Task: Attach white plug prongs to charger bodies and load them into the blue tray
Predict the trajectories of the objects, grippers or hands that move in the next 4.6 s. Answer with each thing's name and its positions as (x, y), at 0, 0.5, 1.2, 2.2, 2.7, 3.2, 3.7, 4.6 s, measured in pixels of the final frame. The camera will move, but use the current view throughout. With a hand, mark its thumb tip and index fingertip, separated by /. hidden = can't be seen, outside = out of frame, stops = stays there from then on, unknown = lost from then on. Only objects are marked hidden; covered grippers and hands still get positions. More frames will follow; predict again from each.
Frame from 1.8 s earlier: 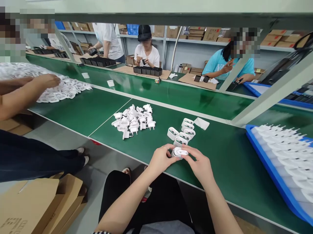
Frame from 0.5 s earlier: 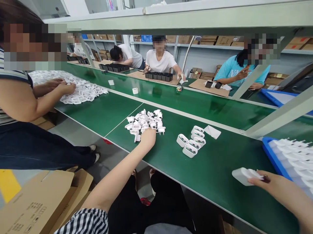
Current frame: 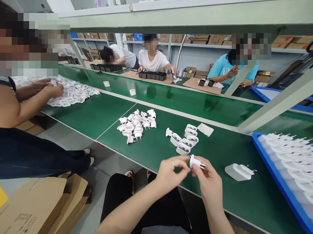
white charger body: (183, 150) (183, 154) (188, 158) (230, 175) (233, 174) stops
white charger body: (176, 140) (176, 140) (176, 140) (176, 143) (185, 162) (185, 162) (186, 162) (215, 176)
white plug prong cap: (196, 162) (190, 152) (190, 155) (237, 172) stops
white plug prong cap: (169, 133) (169, 133) (169, 133) (169, 133) (171, 132) (192, 159) (187, 159) (220, 175)
left hand: (187, 164)/(189, 164) (188, 158)/(186, 149) (187, 160)/(182, 159) (179, 147)/(179, 141) (169, 133)/(170, 124) (189, 152)/(188, 143) (186, 163)/(181, 158) (182, 126)/(179, 123)
right hand: (192, 162)/(190, 156) (192, 153)/(188, 148) (194, 158)/(188, 159) (233, 173)/(236, 162) (196, 174)/(193, 167) (193, 159)/(188, 152) (189, 162)/(183, 159) (219, 180)/(217, 174)

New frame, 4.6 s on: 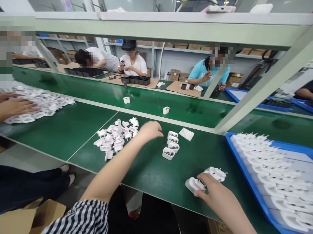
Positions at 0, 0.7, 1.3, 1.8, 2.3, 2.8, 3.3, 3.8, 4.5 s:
white charger body: (194, 186) (195, 183) (190, 185) (190, 185) (190, 184) (199, 180) stops
white charger body: (166, 110) (172, 112) (153, 168) (154, 167) (154, 167) (154, 167) (154, 167) (153, 167) (156, 168)
white plug prong cap: (198, 185) (198, 183) (196, 184) (194, 184) (194, 183) (201, 179) stops
white plug prong cap: hidden hidden hidden hidden hidden (118, 145) (136, 162) (154, 165) (155, 165)
left hand: (162, 137)/(161, 133) (171, 113)/(170, 109) (154, 171)/(156, 161) (111, 223)/outside unknown
right hand: (198, 188)/(196, 182) (191, 184)/(191, 175) (190, 185)/(190, 177) (188, 184)/(187, 176) (192, 186)/(191, 171) (199, 185)/(216, 177) (158, 180)/(153, 172) (157, 167)/(155, 164) (157, 168)/(152, 165)

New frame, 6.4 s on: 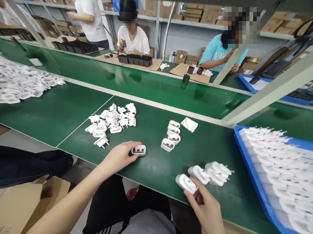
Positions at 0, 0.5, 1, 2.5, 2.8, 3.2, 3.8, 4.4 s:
white charger body: (139, 150) (142, 150) (142, 150) (142, 146) (163, 182) (178, 187) (179, 195) (179, 195)
white charger body: (167, 145) (167, 145) (167, 145) (167, 145) (167, 145) (167, 145) (167, 144) (141, 166)
white plug prong cap: (101, 141) (101, 141) (107, 144) (143, 143) (169, 179) (185, 182) (184, 190) (184, 190)
white plug prong cap: hidden hidden hidden hidden (110, 129) (129, 139) (186, 148) (144, 165)
left hand: (137, 154)/(142, 144) (181, 186)/(181, 174) (104, 148)/(105, 142) (136, 155)/(137, 149) (114, 136)/(116, 127) (123, 133)/(126, 135) (167, 152)/(168, 137) (143, 171)/(145, 161)
right hand: (185, 190)/(187, 180) (185, 185)/(190, 188) unknown

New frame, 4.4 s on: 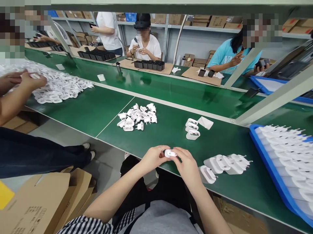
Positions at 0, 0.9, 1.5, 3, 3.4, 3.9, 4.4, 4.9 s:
white charger with prongs: (241, 161) (241, 161) (241, 161) (239, 142) (236, 141) outside outside (308, 136)
white charger body: (234, 166) (234, 166) (234, 166) (238, 148) (237, 149) outside outside (312, 143)
white charger body: (223, 163) (223, 163) (223, 163) (237, 156) (237, 156) outside outside outside
white charger body: (213, 165) (213, 165) (213, 165) (233, 163) (236, 163) outside outside outside
white charger body: (207, 174) (207, 174) (207, 174) (234, 171) (238, 172) outside outside outside
white charger body: (168, 155) (171, 153) (170, 155) (231, 178) (236, 179) outside outside outside
white plug prong cap: (171, 153) (173, 151) (170, 153) (231, 177) (236, 179) outside hidden hidden
left hand: (171, 158)/(171, 151) (168, 161)/(165, 158) (169, 155)/(169, 156) (233, 190)/(233, 149) (238, 191)/(232, 149) outside outside outside
right hand: (173, 154)/(169, 151) (174, 156)/(171, 157) (174, 157)/(173, 157) (253, 139)/(238, 137) (247, 138)/(235, 137) outside outside outside

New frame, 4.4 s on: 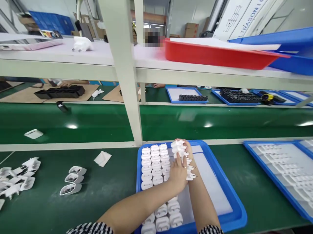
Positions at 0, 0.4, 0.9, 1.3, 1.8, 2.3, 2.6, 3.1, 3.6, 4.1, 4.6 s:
white charger with prongs: (178, 144) (171, 147) (172, 147) hidden hidden hidden hidden hidden hidden hidden hidden
white charger body: (179, 150) (172, 153) (173, 152) hidden hidden hidden hidden hidden hidden hidden hidden
white charger body: (183, 155) (179, 157) (174, 159) hidden hidden hidden hidden hidden hidden hidden hidden
white charger body: (187, 162) (182, 163) (176, 165) hidden hidden hidden hidden hidden hidden hidden hidden
white charger body: (189, 169) (184, 170) (178, 171) hidden hidden hidden hidden hidden hidden hidden hidden
white charger body: (190, 176) (184, 180) (180, 179) hidden hidden hidden hidden hidden hidden hidden hidden
white charger body: (70, 189) (70, 189) (70, 189) (70, 189) (75, 184) (70, 233) (54, 224) stops
white charger body: (74, 178) (74, 178) (74, 178) (74, 178) (74, 179) (70, 223) (54, 216) (47, 220) stops
white charger body: (77, 170) (77, 170) (77, 170) (77, 170) (77, 170) (76, 209) (61, 204) stops
white charger body: (34, 134) (34, 134) (34, 134) (34, 134) (34, 134) (89, 136) (72, 182) (43, 202) (52, 195) (60, 189) (56, 191)
white plug prong cap: hidden hidden hidden hidden hidden hidden hidden (26, 163) (57, 188) (62, 185) (59, 186)
left hand: (186, 182)/(184, 157) (181, 183)/(185, 167) (117, 175)/(122, 171) (22, 184)/(37, 177) (27, 171)/(25, 160) (66, 148)/(71, 143) (58, 196)/(66, 177) (22, 165)/(33, 160) (48, 198)/(57, 180) (56, 196)/(60, 187) (53, 199)/(49, 199)
right hand: (184, 139)/(179, 141) (179, 142)/(175, 145) (192, 146)/(185, 147) unknown

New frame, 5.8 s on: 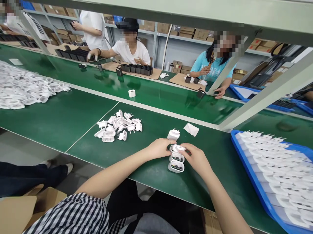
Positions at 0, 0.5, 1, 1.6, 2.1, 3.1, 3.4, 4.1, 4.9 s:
white plug prong cap: (179, 148) (178, 147) (177, 147) (176, 141) stops
white plug prong cap: hidden hidden (138, 127) (139, 126) (175, 140) (190, 157) (183, 156) (180, 156) (179, 154)
left hand: (171, 152)/(177, 144) (174, 150)/(173, 147) (173, 153)/(170, 152) (137, 131)/(142, 127) (177, 144)/(185, 134) (176, 165)/(179, 152) (180, 163)/(180, 151) (179, 160)/(177, 156) (177, 158)/(173, 157)
right hand: (181, 149)/(178, 147) (178, 150)/(174, 144) (177, 150)/(175, 149) (180, 144)/(181, 135) (180, 149)/(176, 137) (188, 156)/(188, 152) (183, 158)/(182, 154) (181, 159)/(177, 153) (190, 153)/(183, 141)

